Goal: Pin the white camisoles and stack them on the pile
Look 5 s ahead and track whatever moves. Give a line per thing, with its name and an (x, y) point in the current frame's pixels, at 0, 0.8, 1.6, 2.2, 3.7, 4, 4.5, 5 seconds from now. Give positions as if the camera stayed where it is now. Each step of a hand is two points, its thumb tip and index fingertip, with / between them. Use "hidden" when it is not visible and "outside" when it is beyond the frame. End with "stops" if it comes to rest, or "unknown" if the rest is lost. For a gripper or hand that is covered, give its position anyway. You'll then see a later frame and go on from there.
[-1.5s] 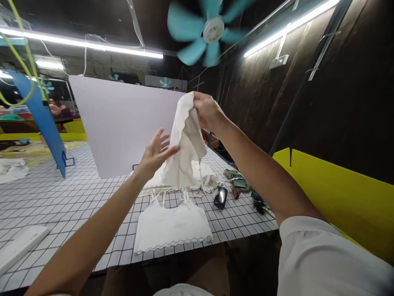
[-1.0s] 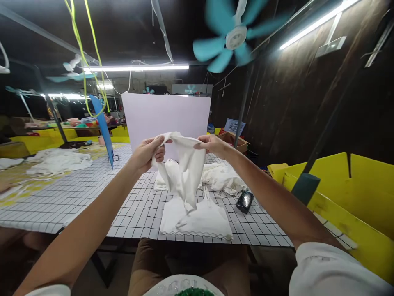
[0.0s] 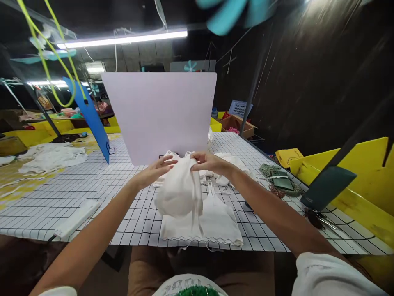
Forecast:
white camisole: (180, 187) (185, 161) (196, 138) (199, 145) (199, 216) (197, 218) (191, 219) (190, 215)
left hand: (170, 168)/(175, 160) (170, 140)/(166, 144) (163, 112)/(160, 123) (168, 143)/(166, 140) (170, 221)/(176, 216) (174, 195)/(171, 196) (171, 184)/(173, 182) (171, 186)/(168, 189)
right hand: (190, 171)/(194, 167) (214, 165)/(215, 165) (232, 130)/(234, 129) unknown

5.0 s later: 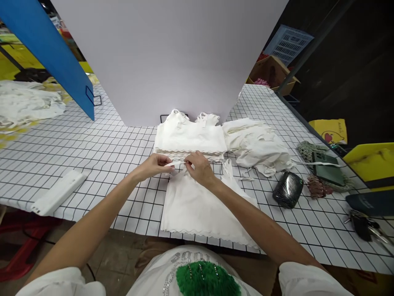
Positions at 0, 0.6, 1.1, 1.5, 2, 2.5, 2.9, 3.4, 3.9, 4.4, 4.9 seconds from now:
white camisole: (200, 207) (203, 210) (203, 212) (211, 210) (211, 211) (210, 212) (210, 213) (210, 211) (207, 208) (204, 209) (208, 209)
left hand: (175, 168)/(172, 170) (162, 178)/(160, 181) (183, 175)/(178, 182) (196, 191)/(193, 186) (200, 194)/(198, 194) (199, 193)/(197, 196) (199, 193)/(198, 196) (195, 197)/(191, 198) (180, 193)/(177, 191) (194, 167)/(192, 167) (176, 177)/(169, 176)
right hand: (187, 161)/(183, 164) (180, 169)/(174, 162) (179, 175)/(177, 173) (202, 168)/(202, 170) (203, 185)/(204, 188) (201, 186)/(202, 190) (202, 187)/(202, 192) (197, 175)/(201, 175) (230, 185)/(224, 178) (247, 205)/(244, 197) (251, 215)/(259, 225)

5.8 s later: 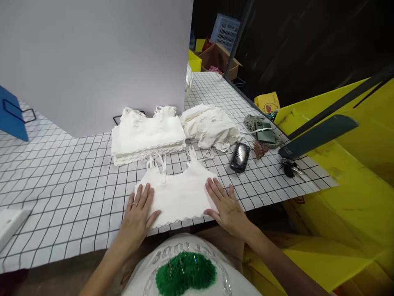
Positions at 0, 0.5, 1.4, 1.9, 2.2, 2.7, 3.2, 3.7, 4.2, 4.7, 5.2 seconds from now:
left hand: (155, 207)/(155, 188) (181, 155)/(182, 152) (187, 151)/(183, 154) (178, 167)/(175, 172) (188, 167)/(183, 172) (194, 175)/(191, 175) (197, 183)/(195, 181) (196, 182)/(196, 184) (196, 184)/(196, 186) (196, 183)/(192, 186) (196, 184)/(192, 187)
right hand: (206, 204)/(206, 182) (190, 148)/(190, 150) (194, 146)/(188, 148) (185, 165)/(177, 155) (185, 165)/(184, 165) (218, 127)/(218, 127) (201, 172)/(201, 176) (201, 177)/(201, 181) (202, 177)/(204, 182) (197, 176)/(197, 181) (186, 141)/(192, 148)

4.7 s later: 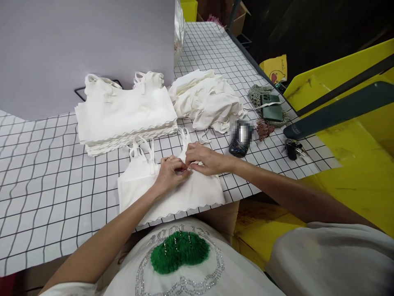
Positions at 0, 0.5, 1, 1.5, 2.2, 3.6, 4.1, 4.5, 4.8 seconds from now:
white camisole: (171, 191) (173, 189) (175, 192) (171, 208) stops
white camisole: hidden hidden hidden hidden (212, 88) (95, 175) (107, 169) (113, 173) (139, 184)
left hand: (189, 171)/(185, 174) (190, 172)/(185, 175) (178, 186)/(183, 166) (154, 202)/(145, 180) (110, 181)/(109, 159) (59, 115)/(84, 115) (101, 122)/(104, 118) (103, 121)/(123, 115) (93, 120)/(108, 134)
right hand: (190, 164)/(191, 170) (176, 122)/(185, 130) (187, 170)/(178, 152) (201, 198)/(200, 169) (221, 63)/(220, 69) unknown

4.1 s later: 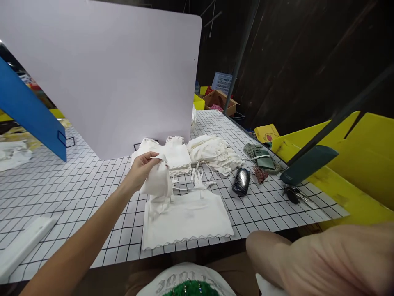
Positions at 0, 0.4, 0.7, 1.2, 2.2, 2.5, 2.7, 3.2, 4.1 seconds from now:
white camisole: (158, 181) (167, 178) (176, 185) (168, 172) (172, 169) (171, 152) (172, 162) (175, 142) (185, 206)
left hand: (165, 158)/(161, 158) (173, 156)/(174, 156) (169, 156)/(168, 162) (157, 143)/(158, 149) (155, 145)/(156, 149) (135, 136)/(133, 142) (133, 143)/(131, 149) unknown

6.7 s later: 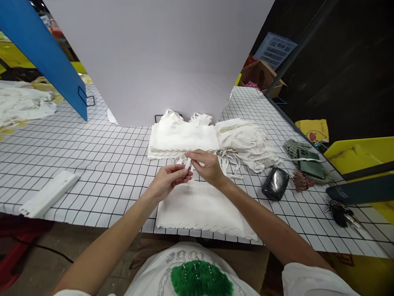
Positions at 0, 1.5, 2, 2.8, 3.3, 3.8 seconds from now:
left hand: (189, 169)/(189, 168) (189, 190)/(188, 190) stops
right hand: (193, 158)/(182, 157) (195, 184)/(193, 186) (192, 184)/(191, 188) (189, 187)/(189, 189) stops

